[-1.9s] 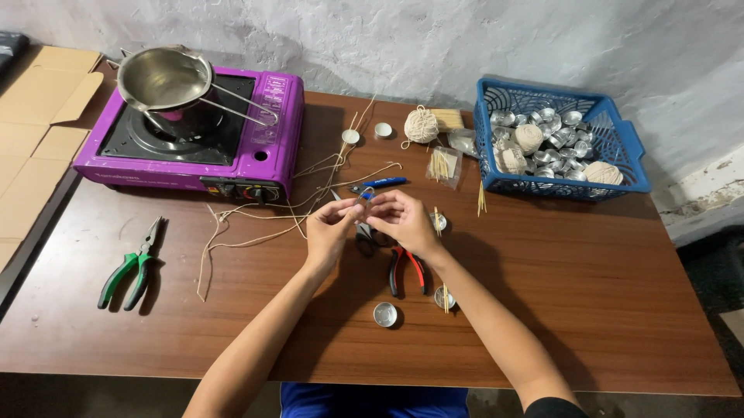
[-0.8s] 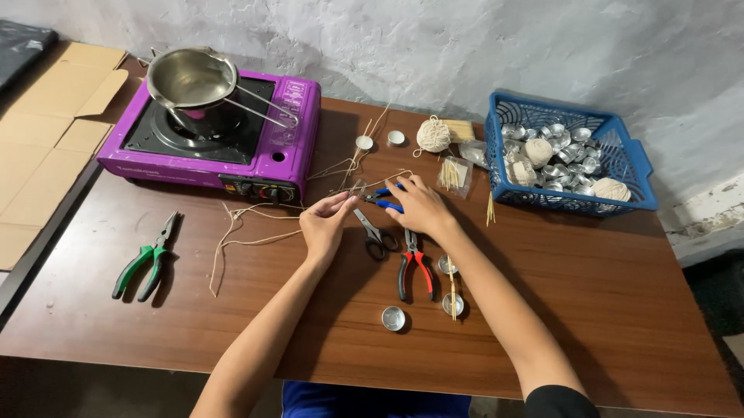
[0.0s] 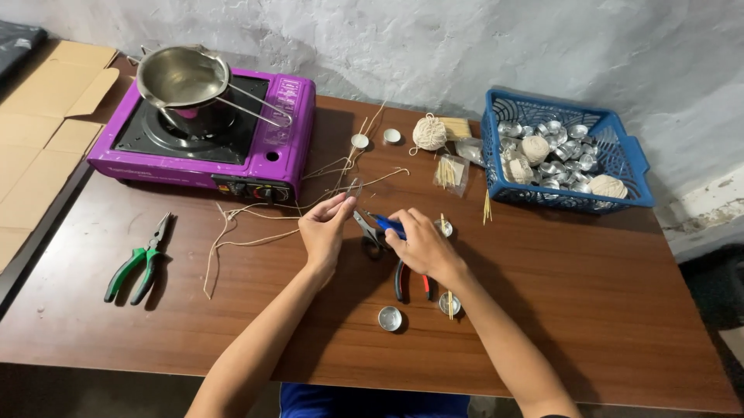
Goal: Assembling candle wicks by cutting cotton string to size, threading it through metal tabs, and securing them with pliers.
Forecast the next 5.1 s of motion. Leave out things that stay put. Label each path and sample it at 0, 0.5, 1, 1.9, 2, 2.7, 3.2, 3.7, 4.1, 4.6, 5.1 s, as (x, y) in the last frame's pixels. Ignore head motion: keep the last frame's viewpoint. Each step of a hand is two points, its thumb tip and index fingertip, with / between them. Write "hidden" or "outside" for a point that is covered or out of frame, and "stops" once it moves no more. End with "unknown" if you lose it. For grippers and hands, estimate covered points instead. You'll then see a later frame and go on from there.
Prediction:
blue-handled cutters: (387, 224) (380, 223) (378, 225) (381, 225) (383, 225) (400, 225) (399, 235) (417, 219) stops
short wick with metal tab: (352, 193) (352, 195) (353, 195) (355, 198) (355, 197) (349, 200) (366, 214) (354, 203) stops
left hand: (357, 199)/(345, 192) (355, 200)/(345, 193) (354, 199)/(344, 193) (360, 201)/(348, 194) (358, 201)/(347, 194) (347, 202)/(349, 198) (374, 214)/(373, 211) (358, 203)/(357, 199) stops
right hand: (385, 231)/(390, 221) (384, 227)/(387, 225) (377, 229)/(383, 231) (382, 226)/(391, 240) (384, 225)/(390, 241) (396, 232)/(415, 227) (394, 244)/(411, 233) (412, 229)/(430, 211) stops

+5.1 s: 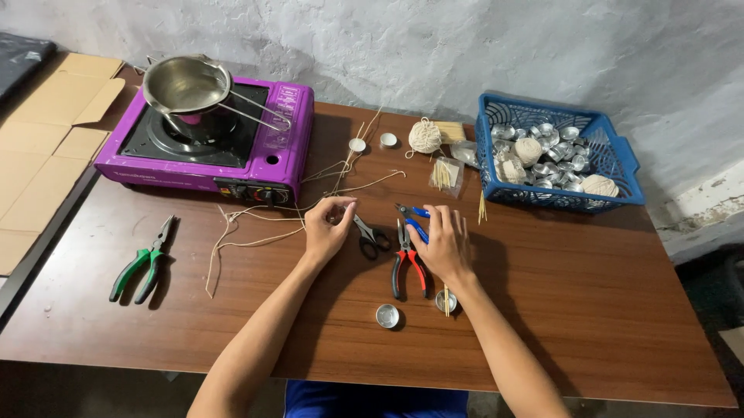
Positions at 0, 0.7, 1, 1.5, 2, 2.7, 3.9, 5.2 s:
blue-handled cutters: (413, 217) (412, 220) (413, 219) (412, 219) (411, 222) (410, 222) (390, 197) (393, 198)
short wick with metal tab: (353, 202) (354, 203) (354, 203) (354, 202) (353, 203) (354, 202) (340, 195) hidden
left hand: (355, 204)/(355, 200) (356, 205)/(355, 200) (358, 205)/(356, 201) (356, 206)/(354, 199) (356, 207)/(354, 202) (357, 205)/(355, 201) (341, 196)/(341, 192) (310, 235)/(307, 231)
right hand: (408, 227)/(424, 209) (407, 227)/(423, 209) (408, 227)/(424, 209) (409, 226)/(423, 208) (408, 229)/(422, 210) (406, 231)/(420, 212) (388, 208)/(393, 190) (370, 253)/(372, 239)

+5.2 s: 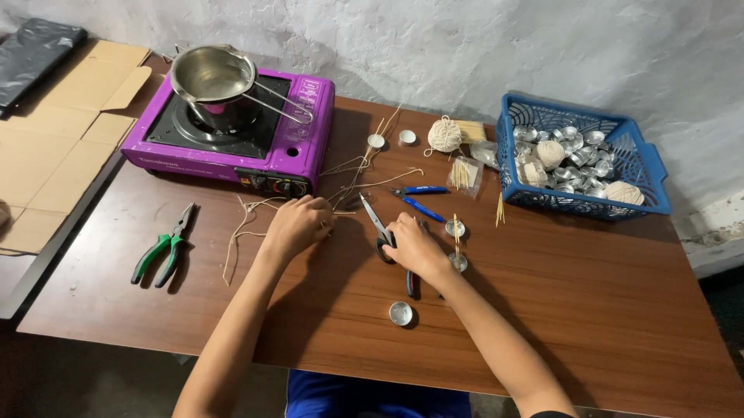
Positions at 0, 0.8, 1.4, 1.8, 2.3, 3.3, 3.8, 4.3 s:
black-handled scissors: (381, 230) (382, 235) (401, 232) (413, 211) (431, 221) (424, 230) (421, 231) (403, 245)
long cotton string: (258, 218) (258, 219) (266, 220) (269, 219) (258, 217) (263, 216) (261, 215) (281, 220)
left hand: (328, 229)/(326, 225) (336, 229)/(332, 225) (358, 209)/(352, 206) (361, 205)/(359, 197) (326, 224)/(323, 220) (324, 215)/(330, 214) (326, 207)/(330, 205) (364, 210)/(365, 204)
right hand: (388, 250)/(390, 236) (387, 252)/(392, 240) (407, 246)/(404, 236) (395, 217)/(400, 212) (414, 234)/(415, 229) (409, 242)/(412, 239) (408, 246)/(409, 242) (390, 256)/(394, 262)

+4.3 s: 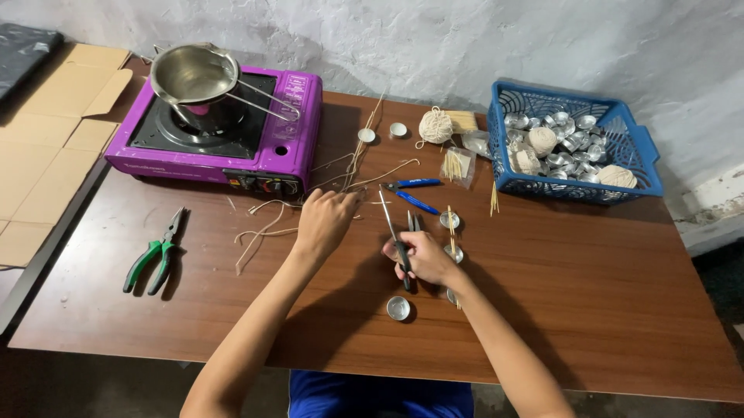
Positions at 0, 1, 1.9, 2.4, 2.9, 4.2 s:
black-handled scissors: (395, 239) (390, 241) (382, 242) (376, 240) stops
long cotton string: (271, 219) (281, 229) (258, 228) (255, 229) (254, 231) (275, 225)
short string offcut: (377, 203) (377, 203) (377, 203) (377, 203) (377, 203) (396, 217)
left hand: (356, 205)/(357, 199) (359, 216)/(363, 210) (317, 195)/(317, 193) (322, 198)/(319, 198) (322, 199)/(321, 196) (364, 200)/(364, 194)
right hand: (383, 251)/(388, 256) (380, 255)/(393, 266) (380, 265)/(389, 270) (377, 256)/(385, 241) (380, 254)/(383, 245) (393, 217)/(393, 213)

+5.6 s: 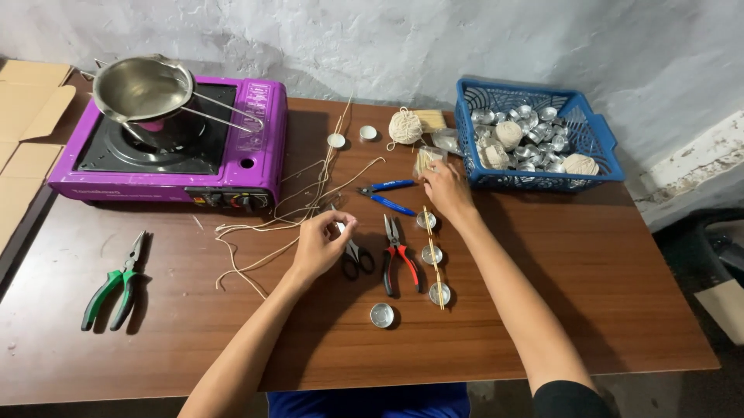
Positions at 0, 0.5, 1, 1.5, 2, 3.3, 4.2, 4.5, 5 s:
short wick with metal tab: (352, 221) (353, 220) (354, 222) (355, 221) (354, 220) (349, 238) (336, 218) (351, 227) (370, 231)
pair of wooden toothpicks: hidden hidden hidden (424, 178) (424, 181) (425, 222) (372, 226) (370, 225) (375, 228)
left hand: (355, 224)/(354, 221) (355, 226)/(354, 224) (355, 227)/(356, 223) (357, 225)/(356, 223) (357, 224)/(356, 222) (348, 243)/(346, 240) (339, 220)/(339, 213) (358, 226)/(358, 217) (374, 231)/(374, 227)
right hand: (426, 185)/(422, 178) (429, 180)/(424, 175) (430, 183)/(424, 176) (429, 185)/(422, 175) (424, 187)/(427, 182) (434, 230)/(436, 222) (386, 235)/(381, 231) (381, 233)/(375, 229) (375, 235)/(371, 228)

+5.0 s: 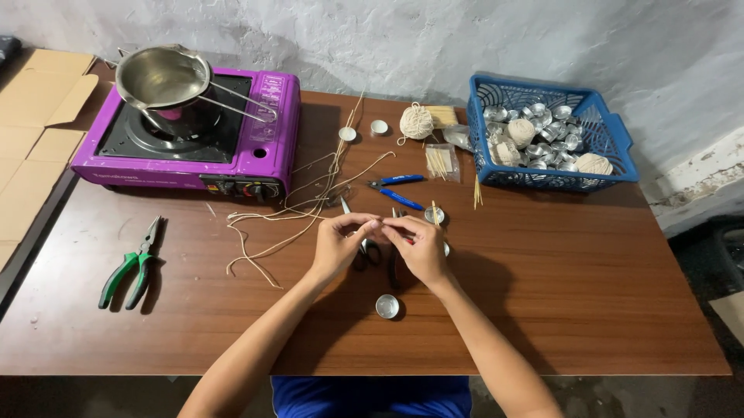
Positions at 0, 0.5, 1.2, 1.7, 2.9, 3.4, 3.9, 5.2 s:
left hand: (382, 223)/(382, 220) (385, 228)/(384, 223) (383, 226)/(381, 218) (380, 224)/(380, 218) (388, 222)/(388, 221) (381, 220)/(380, 221) (378, 219)/(376, 219) (378, 235)/(374, 234)
right hand: (383, 227)/(378, 220) (383, 227)/(383, 217) (389, 223)/(386, 215) (388, 222)/(384, 214) (400, 223)/(384, 217) (389, 224)/(379, 216) (389, 225)/(378, 217) (387, 235)/(380, 230)

